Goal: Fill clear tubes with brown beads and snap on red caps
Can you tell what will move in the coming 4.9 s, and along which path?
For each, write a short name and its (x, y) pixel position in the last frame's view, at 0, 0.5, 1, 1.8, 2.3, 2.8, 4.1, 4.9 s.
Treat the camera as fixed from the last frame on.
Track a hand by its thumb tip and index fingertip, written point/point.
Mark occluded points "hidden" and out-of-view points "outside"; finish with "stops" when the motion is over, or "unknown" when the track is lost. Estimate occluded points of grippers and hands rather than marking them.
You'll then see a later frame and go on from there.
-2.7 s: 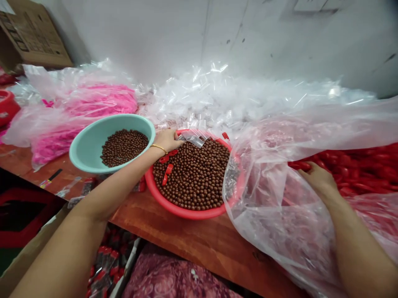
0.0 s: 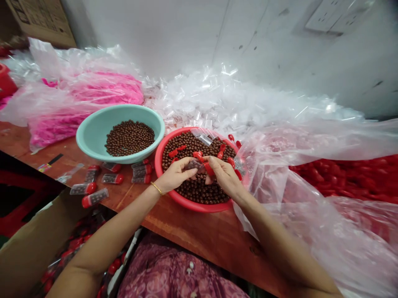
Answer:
clear plastic tube: (195, 167) (195, 166) (189, 168) (193, 186) (158, 188) hidden hidden hidden
red snap cap: (208, 168) (203, 155) (196, 162) (198, 186) (165, 182) hidden hidden hidden
red snap cap: hidden hidden hidden hidden hidden (231, 162) (233, 161) (221, 165)
left hand: (201, 171)/(202, 165) (202, 171)/(201, 168) (202, 176)/(199, 166) (195, 191)/(194, 182) (173, 188)/(164, 187) (140, 181)/(142, 175) (204, 172)/(205, 169) (206, 182)/(206, 174)
right hand: (207, 158)/(198, 163) (207, 150)/(209, 153) (199, 174)/(193, 158) (191, 157)/(179, 150) (225, 152)/(223, 154) (230, 164)/(230, 162) (232, 164)/(232, 162) (219, 156)/(215, 156)

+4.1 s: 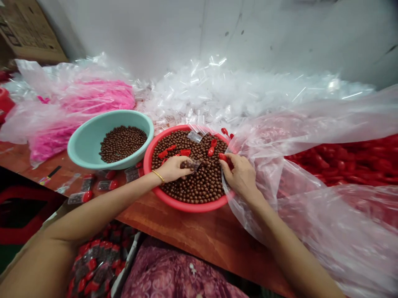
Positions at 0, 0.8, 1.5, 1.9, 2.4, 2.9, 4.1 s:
clear plastic tube: (193, 165) (186, 173) (181, 175) (180, 177) (175, 174) (181, 178) (183, 188)
red snap cap: (223, 157) (203, 163) (190, 169) (190, 167) (182, 167) (183, 169) (189, 186)
left hand: (193, 171)/(195, 168) (191, 182)/(193, 174) (180, 180)/(184, 176) (183, 176)/(185, 177) (184, 172)/(189, 167) (187, 187)/(187, 180) (185, 195)/(181, 193)
right hand: (221, 160)/(223, 158) (197, 155)/(199, 154) (190, 177)/(198, 175) (190, 167)/(198, 168) (186, 171)/(191, 172) (186, 177)/(177, 167) (189, 184)/(182, 180)

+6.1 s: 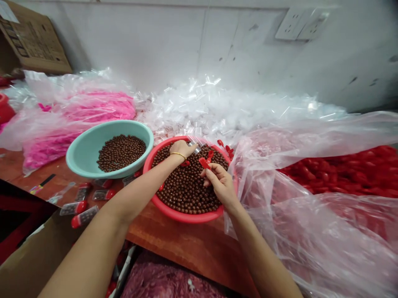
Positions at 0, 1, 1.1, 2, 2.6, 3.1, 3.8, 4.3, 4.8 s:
clear plastic tube: (195, 148) (199, 172) (194, 174) (186, 185) (183, 182) (180, 183) (189, 199) (173, 207) hidden
red snap cap: (205, 164) (213, 161) (211, 161) (213, 170) (199, 169) (187, 175) (195, 197) (183, 204) hidden
left hand: (198, 144)/(187, 149) (197, 179)/(199, 173) (195, 180)/(195, 171) (190, 193)/(192, 183) (187, 192)/(189, 177) (186, 190)/(189, 178) (190, 203)/(187, 199) (175, 207)/(174, 206) (108, 223)/(109, 222)
right hand: (205, 169)/(204, 169) (214, 168)/(212, 170) (213, 168)/(211, 170) (208, 166)/(210, 167) (202, 172)/(203, 181) (192, 182)/(185, 171) (188, 167)/(179, 173) (176, 169)/(164, 165) (207, 138)/(211, 134)

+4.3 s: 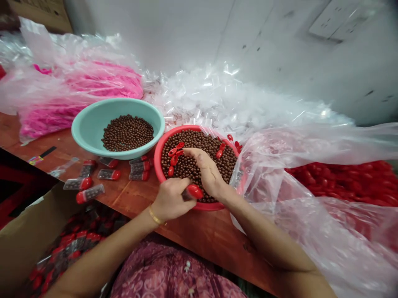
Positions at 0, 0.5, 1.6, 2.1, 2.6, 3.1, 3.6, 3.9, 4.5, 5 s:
clear plastic tube: hidden hidden (197, 134) (181, 168) (204, 170) (203, 165) (199, 167) (200, 167) (195, 167) (196, 170)
red snap cap: hidden hidden hidden (182, 152) (222, 147) (226, 152) (220, 157) (211, 160) (200, 156) (202, 167)
left hand: (188, 193)/(187, 192) (117, 202)/(117, 201) (197, 137)/(195, 129) (180, 171)/(181, 170) (202, 174)/(202, 174) (208, 174)/(204, 162) (202, 175)/(203, 164) (204, 174)/(204, 166) (199, 172)/(199, 171) (205, 175)/(200, 169)
right hand: (199, 155)/(183, 150) (220, 129)/(224, 126) unknown

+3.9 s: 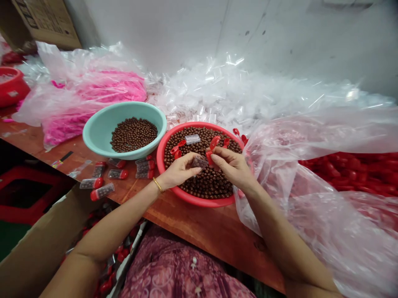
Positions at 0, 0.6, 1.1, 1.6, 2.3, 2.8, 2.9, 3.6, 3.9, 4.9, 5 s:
clear plastic tube: (200, 163) (195, 164) (196, 166) (188, 159) hidden hidden hidden hidden hidden hidden hidden
clear plastic tube: hidden hidden hidden hidden (188, 170) (194, 168) (194, 168) (216, 158) (211, 165) (193, 166) (192, 167)
red snap cap: (210, 156) (200, 153) (202, 163) (193, 153) hidden hidden hidden hidden hidden hidden hidden
red snap cap: (226, 144) (226, 144) (226, 144) (226, 144) (226, 144) (225, 147) (223, 147) (244, 145) (220, 153) (203, 160) (203, 163)
left hand: (204, 171)/(205, 163) (200, 168)/(200, 168) (205, 172)/(201, 165) (195, 159)/(192, 163) (109, 214)/(110, 208) (189, 172)/(187, 169) (191, 171)/(186, 169) (215, 165)/(213, 159) (212, 172)/(212, 162) (203, 171)/(204, 164) (204, 176)/(202, 167)
right hand: (210, 156)/(205, 155) (202, 157)/(196, 153) (196, 150)/(189, 139) (187, 171)/(192, 145) (188, 175)/(188, 169) (230, 143)/(223, 142) (229, 144)/(225, 143) (238, 144)/(240, 144) (219, 154)/(224, 152) (212, 168)/(204, 160) (210, 171)/(201, 162)

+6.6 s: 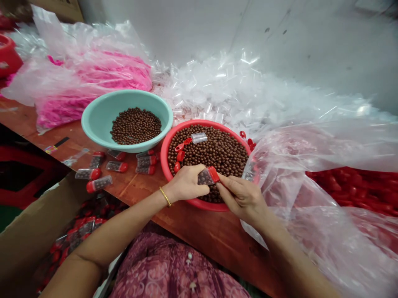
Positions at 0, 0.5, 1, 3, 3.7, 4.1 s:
clear plastic tube: (205, 176) (209, 186) (203, 189) hidden hidden hidden
red snap cap: (213, 175) (218, 185) (210, 189) hidden hidden hidden
handful of clear tubes: hidden hidden hidden (214, 130) (199, 151) (199, 151)
right hand: (221, 185)/(211, 176) (219, 179)/(220, 190) (205, 163)/(195, 154) (229, 127)/(223, 112) (252, 144)/(244, 137) (246, 145)/(244, 141)

